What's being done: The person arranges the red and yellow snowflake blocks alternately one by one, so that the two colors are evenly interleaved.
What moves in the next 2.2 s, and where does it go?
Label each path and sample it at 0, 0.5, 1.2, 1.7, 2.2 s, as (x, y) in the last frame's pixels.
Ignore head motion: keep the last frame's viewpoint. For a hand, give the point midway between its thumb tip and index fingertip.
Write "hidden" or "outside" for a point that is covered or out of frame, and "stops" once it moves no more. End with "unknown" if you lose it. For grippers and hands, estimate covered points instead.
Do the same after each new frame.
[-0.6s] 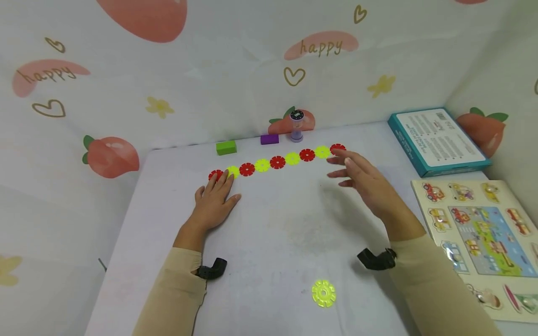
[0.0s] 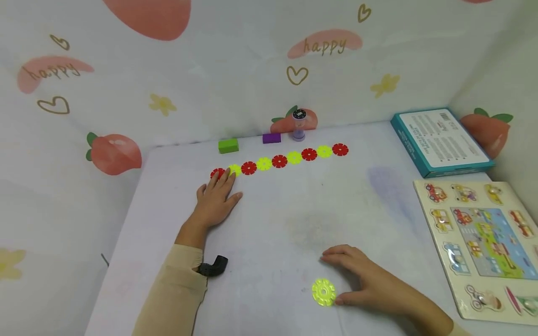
yellow snowflake block: (324, 292) (321, 266) (360, 149) (356, 146) (355, 147)
right hand: (326, 283) (323, 261) (357, 150) (347, 158) (346, 158)

